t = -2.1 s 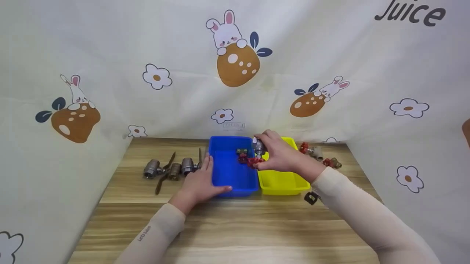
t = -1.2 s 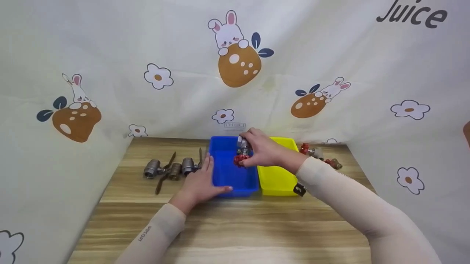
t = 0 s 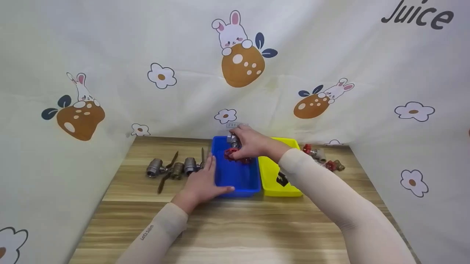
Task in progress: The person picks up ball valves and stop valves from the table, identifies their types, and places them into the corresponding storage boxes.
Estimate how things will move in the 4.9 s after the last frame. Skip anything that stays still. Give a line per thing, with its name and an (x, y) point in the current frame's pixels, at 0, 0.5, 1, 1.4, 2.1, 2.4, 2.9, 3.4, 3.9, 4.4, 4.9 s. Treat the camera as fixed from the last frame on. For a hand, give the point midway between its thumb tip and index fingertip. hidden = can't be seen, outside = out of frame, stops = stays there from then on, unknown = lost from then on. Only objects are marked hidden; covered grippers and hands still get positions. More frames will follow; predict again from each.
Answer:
silver stop valve with red handwheel: (234, 146) (231, 144) (229, 144) (228, 144) (224, 144) (224, 144) (224, 146) (223, 148) (222, 150) stops
right hand: (226, 146) (225, 144) (222, 144) (222, 144) (219, 143) (219, 144) (218, 146) (217, 149) (217, 151) (217, 153) (217, 156)

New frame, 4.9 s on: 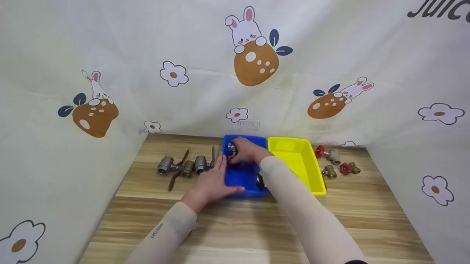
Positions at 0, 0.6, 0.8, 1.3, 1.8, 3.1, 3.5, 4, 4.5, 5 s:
right hand: (227, 154) (226, 155) (226, 155) (229, 151) (253, 146) (325, 145) (337, 147) (347, 152) (350, 158) (349, 162)

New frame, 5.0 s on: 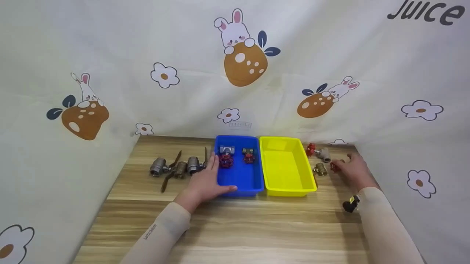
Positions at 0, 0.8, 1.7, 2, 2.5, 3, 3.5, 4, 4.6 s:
brass stop valve with red handwheel: (339, 166) (338, 164) (339, 165) (338, 166) (339, 166) (339, 165) (339, 162) (335, 158) (330, 154)
right hand: (339, 159) (338, 164) (335, 168) (334, 169) (335, 170) (333, 169) (331, 166) (328, 162) (322, 157)

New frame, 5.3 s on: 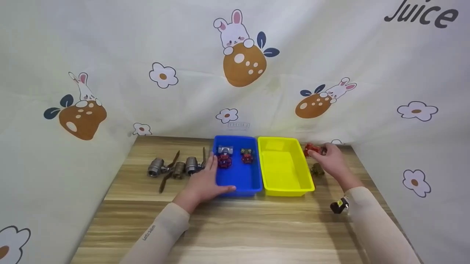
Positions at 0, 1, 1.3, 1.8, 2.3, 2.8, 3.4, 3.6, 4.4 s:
brass stop valve with red handwheel: (318, 150) (309, 147) (305, 147) (298, 146) (290, 145) (283, 144) (274, 144) (271, 144) (259, 146)
right hand: (310, 152) (301, 149) (298, 149) (290, 148) (282, 147) (275, 147) (266, 148) (262, 148) (251, 151)

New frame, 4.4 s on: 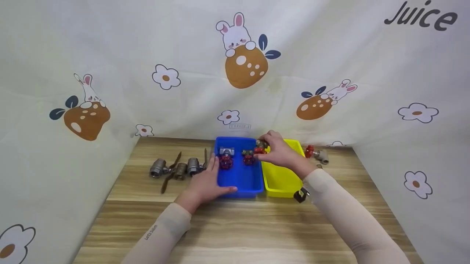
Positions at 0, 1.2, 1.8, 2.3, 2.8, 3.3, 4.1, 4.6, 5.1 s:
brass stop valve with red handwheel: (261, 147) (250, 149) (245, 147) (242, 148) (240, 149) (239, 152) (237, 157) (235, 159) (235, 161)
right hand: (252, 152) (243, 153) (238, 151) (235, 151) (234, 152) (233, 156) (231, 160) stops

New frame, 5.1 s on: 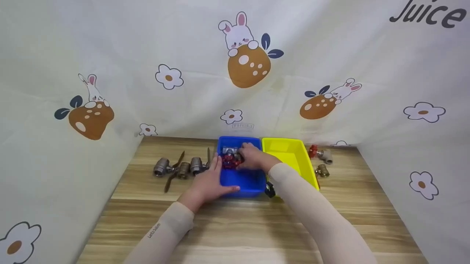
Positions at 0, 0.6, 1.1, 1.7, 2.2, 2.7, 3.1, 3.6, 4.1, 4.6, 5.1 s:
right hand: (233, 162) (234, 164) (234, 165) (239, 159) (251, 155) (281, 139) (306, 136) (318, 144) (317, 151) (313, 154) (310, 157)

